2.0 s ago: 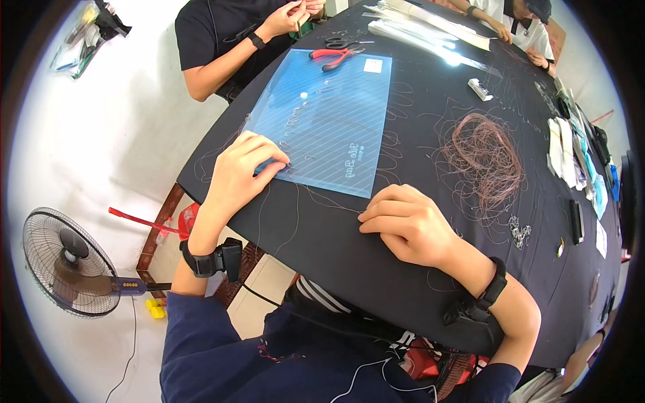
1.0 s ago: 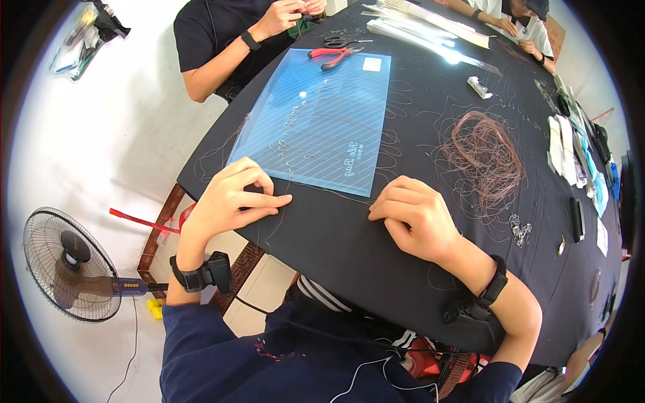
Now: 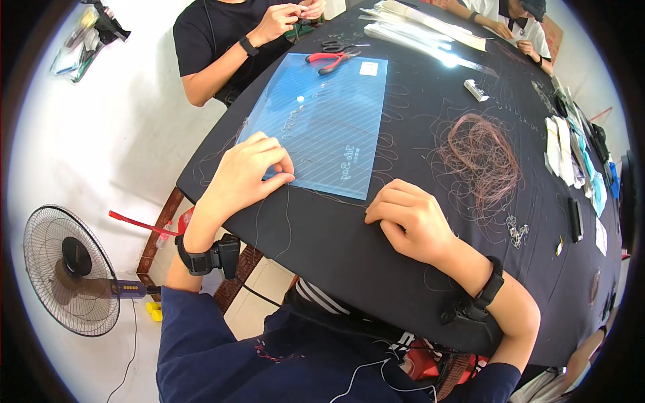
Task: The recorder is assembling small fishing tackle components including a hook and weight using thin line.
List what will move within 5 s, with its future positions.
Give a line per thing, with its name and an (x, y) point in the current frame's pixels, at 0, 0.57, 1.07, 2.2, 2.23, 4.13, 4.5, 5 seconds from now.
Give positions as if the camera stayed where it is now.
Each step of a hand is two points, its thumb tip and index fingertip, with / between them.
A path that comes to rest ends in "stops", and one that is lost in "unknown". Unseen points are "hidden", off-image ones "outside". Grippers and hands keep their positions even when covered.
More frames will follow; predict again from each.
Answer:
small metal fishing hook: (294, 177) (294, 179) (294, 180) (279, 166) (276, 166) (277, 231) (273, 232) (286, 166)
left hand: (286, 176)/(282, 171) (285, 178)/(282, 173) (286, 178)/(285, 174) (271, 169)/(267, 165) (268, 168)/(263, 164) (269, 235)/(264, 227) (265, 232)/(264, 228) (277, 166)/(272, 162)

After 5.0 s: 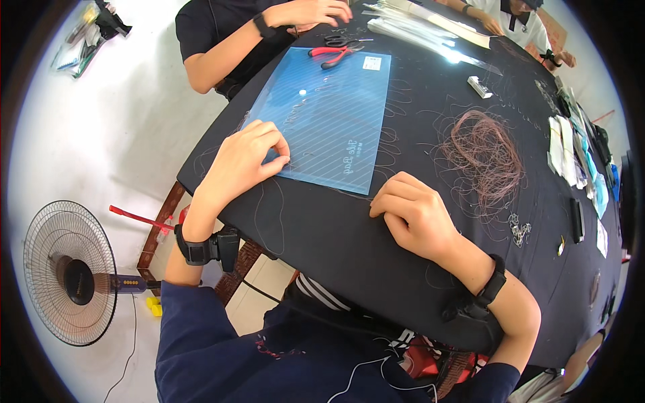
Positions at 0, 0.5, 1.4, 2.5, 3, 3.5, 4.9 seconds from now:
left hand: (280, 159)/(274, 155) (284, 165)/(282, 160) (269, 169)/(288, 156) (255, 168)/(275, 151) (236, 170)/(259, 153) (240, 170)/(258, 159) (246, 196)/(252, 189)

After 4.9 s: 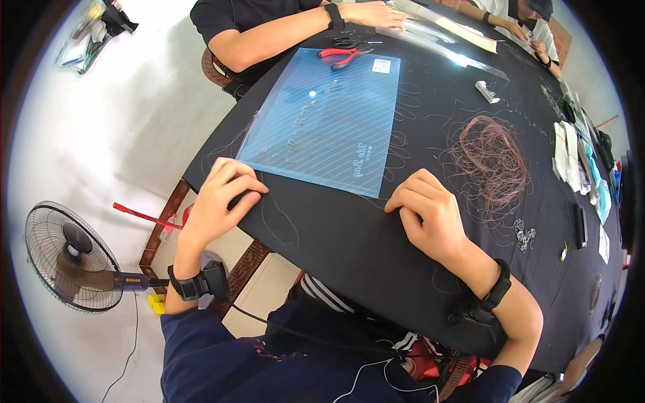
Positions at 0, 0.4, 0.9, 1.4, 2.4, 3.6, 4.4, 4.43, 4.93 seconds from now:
thin line with metal swivel: hidden hidden hidden (250, 117) (250, 117) (249, 123) (247, 102) (246, 101) (165, 81)
left hand: (254, 197)/(260, 190) (277, 231)/(278, 214) (248, 140)/(253, 129) (241, 135)/(243, 124) (246, 138)/(256, 126) (241, 125)/(239, 123) (245, 97)/(248, 103) (242, 95)/(245, 101) (159, 79)/(168, 84)

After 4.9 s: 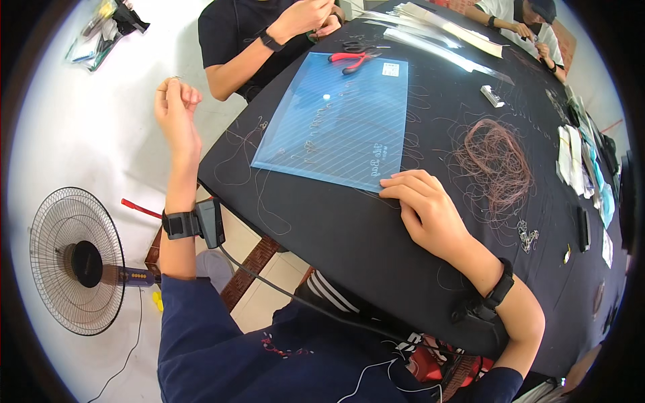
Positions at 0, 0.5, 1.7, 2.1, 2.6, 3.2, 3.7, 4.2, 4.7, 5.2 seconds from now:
thin line with metal swivel: (179, 80) (144, 76) (244, 120) (260, 125) (260, 127) (258, 129) (261, 130) (262, 134) (259, 131) (256, 129)
left hand: (174, 78)/(182, 82) (142, 76)/(148, 81) (244, 118)/(238, 122) (255, 126)/(252, 124) (255, 129)/(250, 129) (254, 131)/(245, 131) (253, 129)/(245, 132) (258, 135)/(252, 135) (255, 153)/(262, 155) (231, 168)/(237, 173)

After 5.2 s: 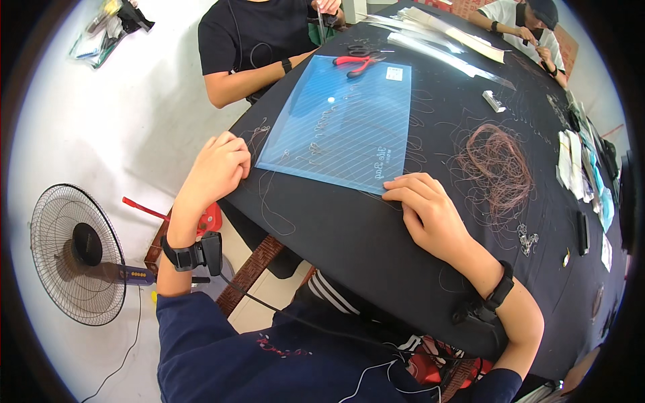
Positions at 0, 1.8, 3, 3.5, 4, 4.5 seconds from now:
thin line with metal swivel: (260, 130) (264, 137) (111, 72) (245, 140) (242, 144) (262, 115)
left hand: (235, 169)/(240, 173) (260, 133)/(256, 131) (99, 81)/(117, 61) (238, 135)/(230, 127) (239, 143)/(228, 132) (263, 108)/(255, 93)

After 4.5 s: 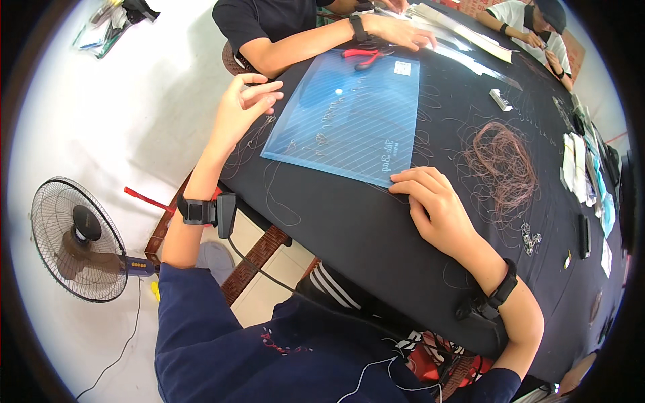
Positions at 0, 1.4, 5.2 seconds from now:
thin line with metal swivel: (270, 105) (245, 116) (249, 116)
left hand: (271, 97)/(263, 83) (244, 120)/(240, 119) (246, 117)/(244, 112)

